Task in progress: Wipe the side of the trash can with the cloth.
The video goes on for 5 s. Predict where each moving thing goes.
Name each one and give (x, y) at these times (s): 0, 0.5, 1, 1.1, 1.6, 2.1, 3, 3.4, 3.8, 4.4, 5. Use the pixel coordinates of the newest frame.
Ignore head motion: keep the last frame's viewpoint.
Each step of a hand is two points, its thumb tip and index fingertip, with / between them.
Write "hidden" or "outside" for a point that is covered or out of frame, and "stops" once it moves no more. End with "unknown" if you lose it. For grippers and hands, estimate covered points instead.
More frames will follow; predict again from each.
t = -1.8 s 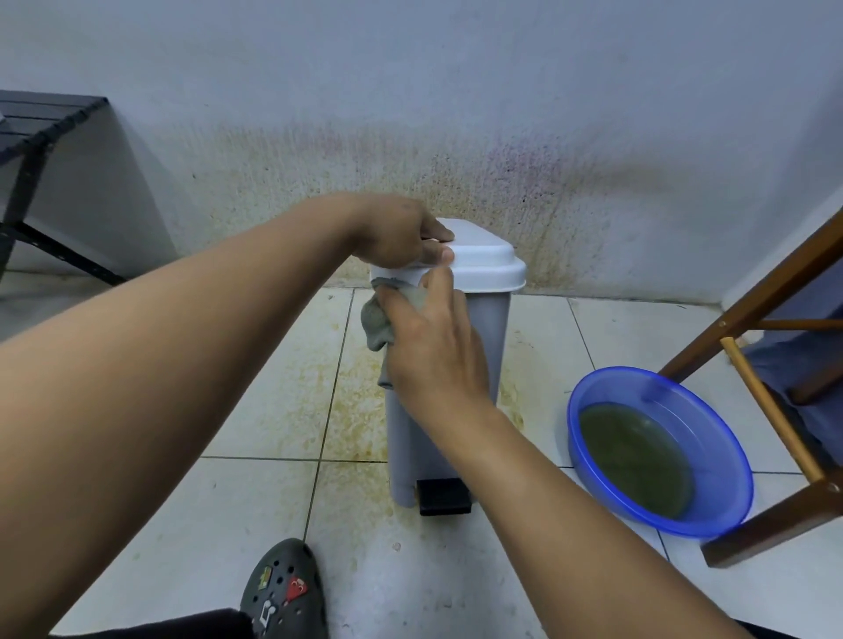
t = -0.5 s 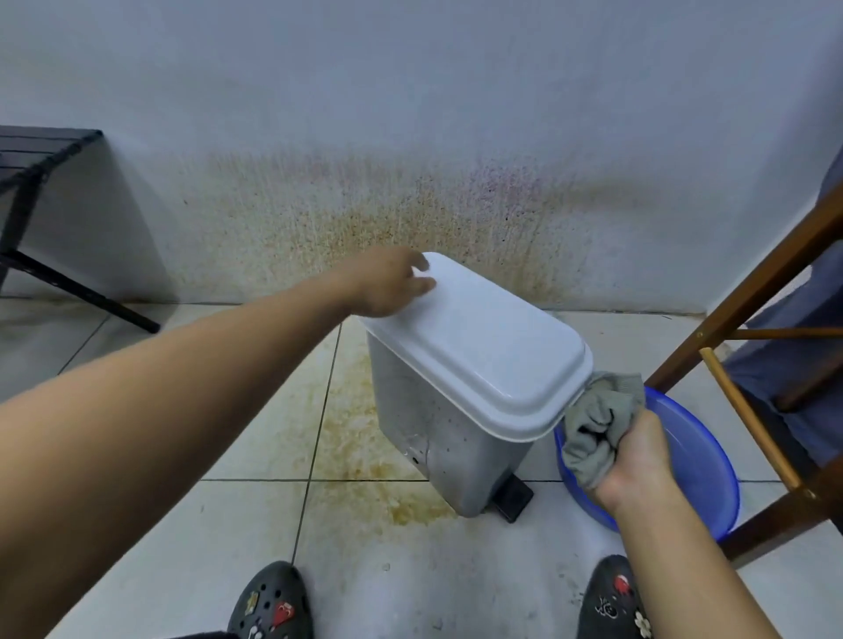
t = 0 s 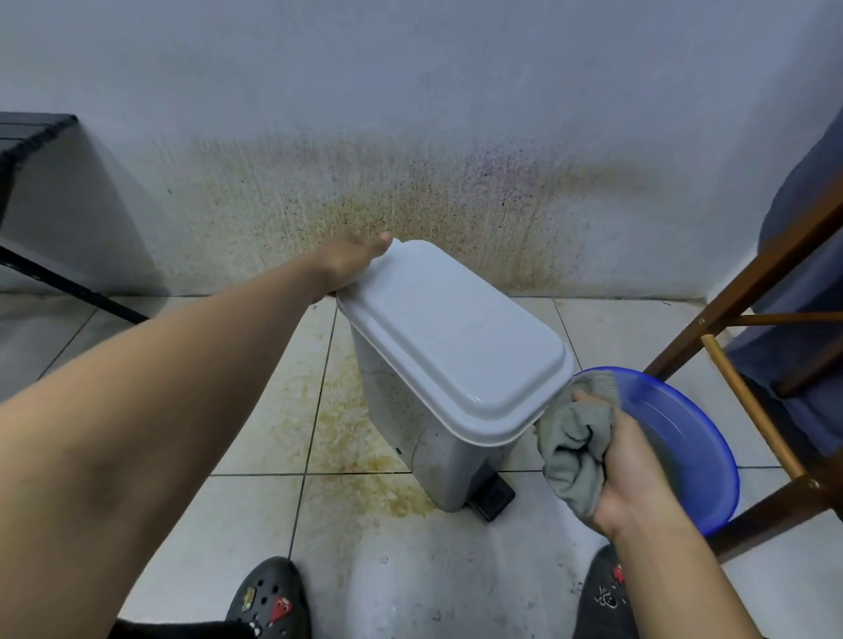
gray pedal trash can with white lid: (448, 375) (431, 380) (426, 374) (424, 375) (419, 378) (418, 378) (417, 378) (417, 376) (420, 374) (420, 371) (427, 370)
gray-green cloth: (577, 444) (578, 418) (571, 342) (566, 334) (543, 371) (554, 354) (548, 362) (523, 352) (469, 343) (366, 383) (311, 356)
left hand: (399, 227)/(373, 252) (345, 283)/(340, 286) (341, 267)/(319, 309) (338, 263)/(315, 305) (324, 260)/(302, 295) (325, 257)/(303, 287) (324, 256)/(299, 296) (328, 256)/(299, 293) (328, 254)/(302, 291) (324, 250)/(303, 284) (330, 252)/(308, 279)
right hand: (570, 438)/(614, 423) (567, 388)/(604, 415) (570, 360)/(596, 338) (563, 349)/(590, 331) (551, 367)/(547, 358) (558, 353)/(561, 336) (543, 365)/(557, 341) (530, 358)/(543, 348) (466, 358)/(486, 336) (372, 397)/(376, 368) (338, 359)/(315, 342)

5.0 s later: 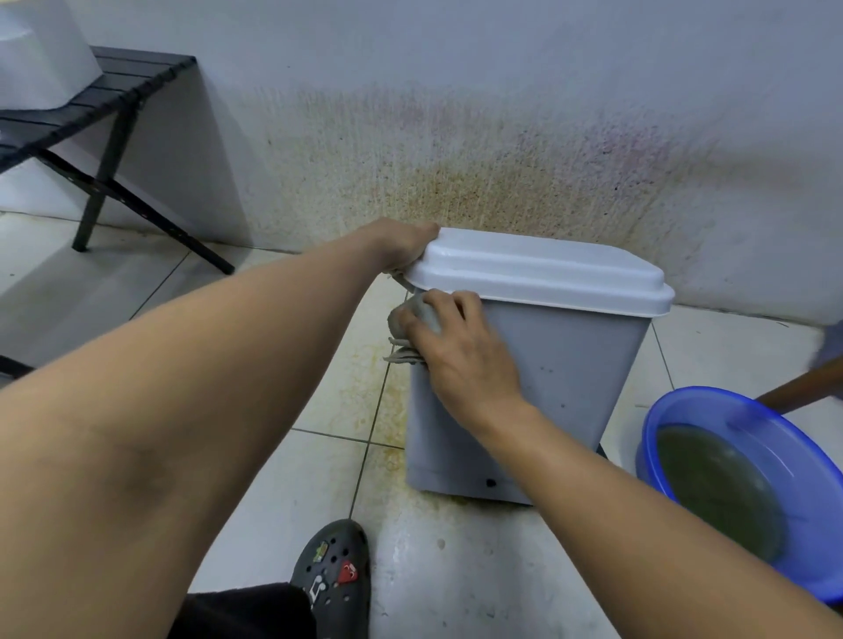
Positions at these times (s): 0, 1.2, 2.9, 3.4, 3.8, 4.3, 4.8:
gray-green cloth: (411, 329) (412, 445) (417, 491) (485, 509) (543, 509) (582, 455) (595, 342)
right hand: (439, 337)/(415, 315) (437, 462)/(416, 432) (420, 485)/(432, 477) (505, 503)/(504, 507) (581, 521)/(554, 499) (624, 483)/(588, 443) (624, 364)/(600, 324)

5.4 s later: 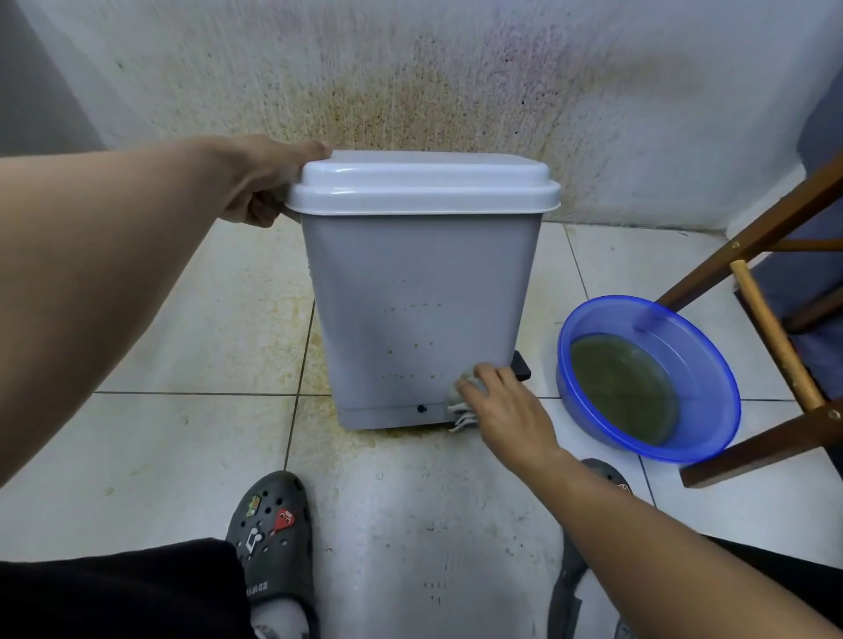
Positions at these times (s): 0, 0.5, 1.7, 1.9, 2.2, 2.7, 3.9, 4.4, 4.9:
gray-green cloth: (465, 403) (437, 251) (378, 308) (384, 380) (380, 358) (321, 281) (464, 425) (350, 398) (454, 371)
right hand: (498, 430)/(470, 390) (465, 278)/(448, 226) (404, 329)/(381, 290) (411, 398)/(389, 363) (405, 371)/(381, 338) (348, 294)/(333, 261) (497, 452)/(474, 423) (378, 405)/(357, 384) (469, 395)/(458, 358)

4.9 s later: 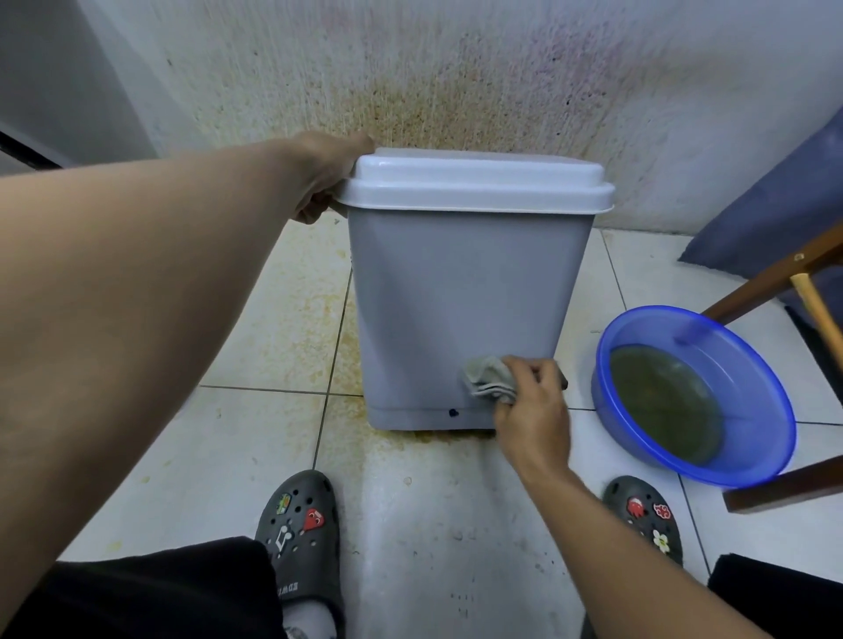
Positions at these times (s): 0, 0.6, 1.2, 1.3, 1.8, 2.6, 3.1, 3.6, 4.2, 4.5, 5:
gray pedal trash can with white lid: (464, 287) (463, 290) (462, 292) (462, 292) (462, 291) (467, 290) (466, 288) (466, 286) (465, 293) (469, 308) (481, 316)
gray-green cloth: (491, 378) (538, 340) (387, 277) (452, 260) (538, 322) (400, 258) (358, 365) (427, 432) (552, 338) (585, 335) (582, 326)
left hand: (373, 142)/(345, 171) (374, 147)/(341, 171) (371, 143)/(342, 169) (370, 146)/(344, 171) (372, 144)/(347, 169) (372, 144)/(348, 174) (370, 146)/(344, 174) (371, 150)/(342, 168) (368, 146)/(344, 173) (366, 167)/(347, 189) (389, 233)/(315, 223)
right hand: (506, 404)/(496, 365) (555, 359)/(554, 322) (412, 291)/(399, 255) (465, 281)/(462, 236) (560, 341)/(548, 305) (433, 266)/(415, 235) (387, 386)/(379, 340) (460, 431)/(447, 421) (561, 352)/(563, 331) (580, 349)/(586, 316) (562, 334)/(567, 315)

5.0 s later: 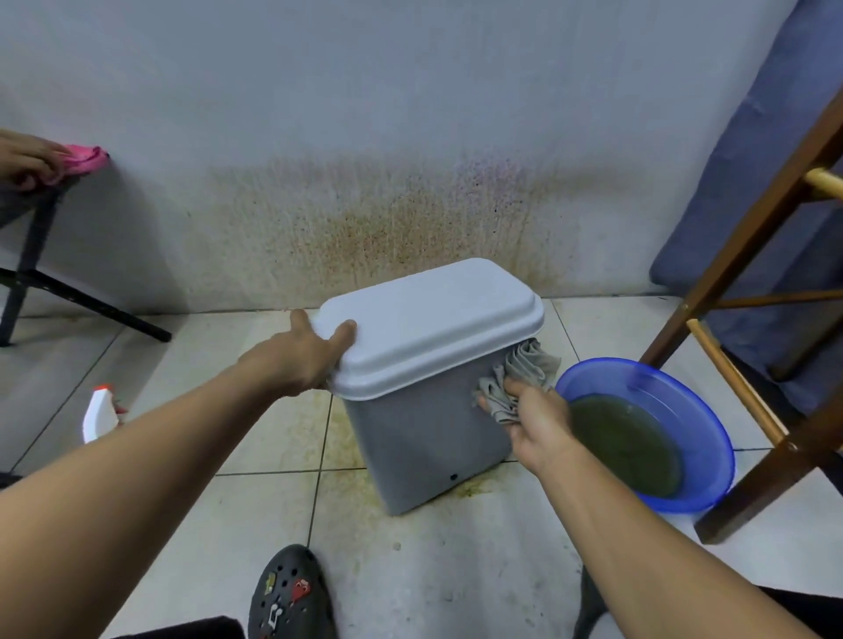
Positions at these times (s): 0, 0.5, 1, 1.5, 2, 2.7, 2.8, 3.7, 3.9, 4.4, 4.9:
gray pedal trash can with white lid: (431, 379) (452, 376) (442, 378) (431, 367) (426, 349) (428, 351) (427, 351) hidden hidden hidden (434, 381)
gray-green cloth: (515, 379) (537, 370) (536, 349) (470, 299) (440, 351) (384, 289) (375, 289) hidden hidden hidden (527, 398)
left hand: (352, 325)/(300, 323) (441, 426)/(380, 383) (402, 380)/(456, 311) (432, 279)/(447, 226) (416, 260)/(440, 218) (447, 245)/(446, 219) (437, 248)/(444, 219) unknown
right hand: (500, 388)/(503, 372) (520, 383)/(520, 371) (519, 355)/(517, 345) (495, 327)/(475, 290) (463, 365)/(442, 336) (408, 291)/(394, 273) (402, 286)/(383, 273) unknown

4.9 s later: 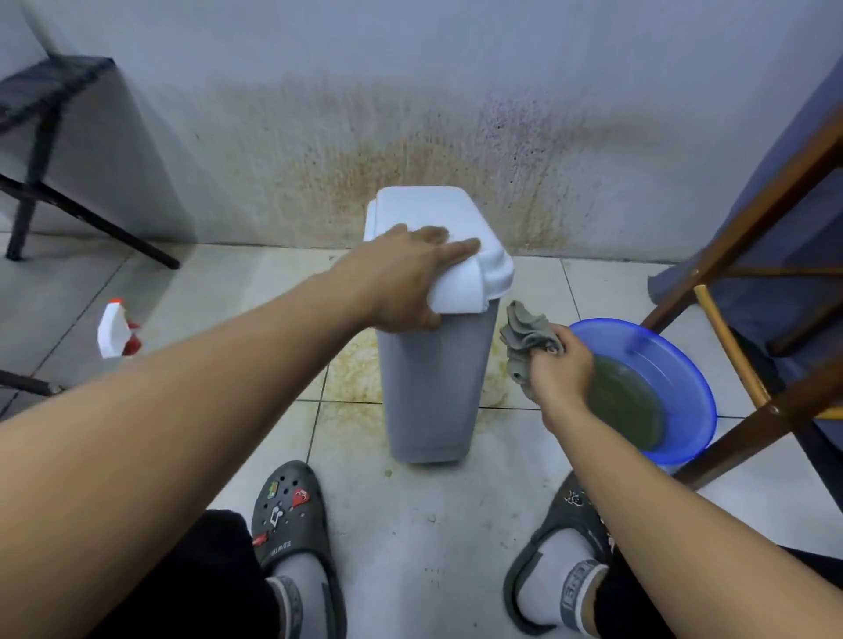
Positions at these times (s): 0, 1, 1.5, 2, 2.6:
gray pedal trash can with white lid: (436, 323) (442, 323) (419, 318) (401, 313) (401, 313)
gray-green cloth: (526, 344) (532, 355) (565, 366) (551, 420) (577, 408)
left hand: (439, 320)/(471, 237) (412, 335)/(437, 281) (513, 304)/(485, 267) (552, 425)/(501, 402) (569, 418)/(558, 417)
right hand: (540, 347)/(529, 328) (531, 365)/(528, 343) (562, 372)/(561, 354) (557, 430)/(545, 422) (589, 411)/(623, 388)

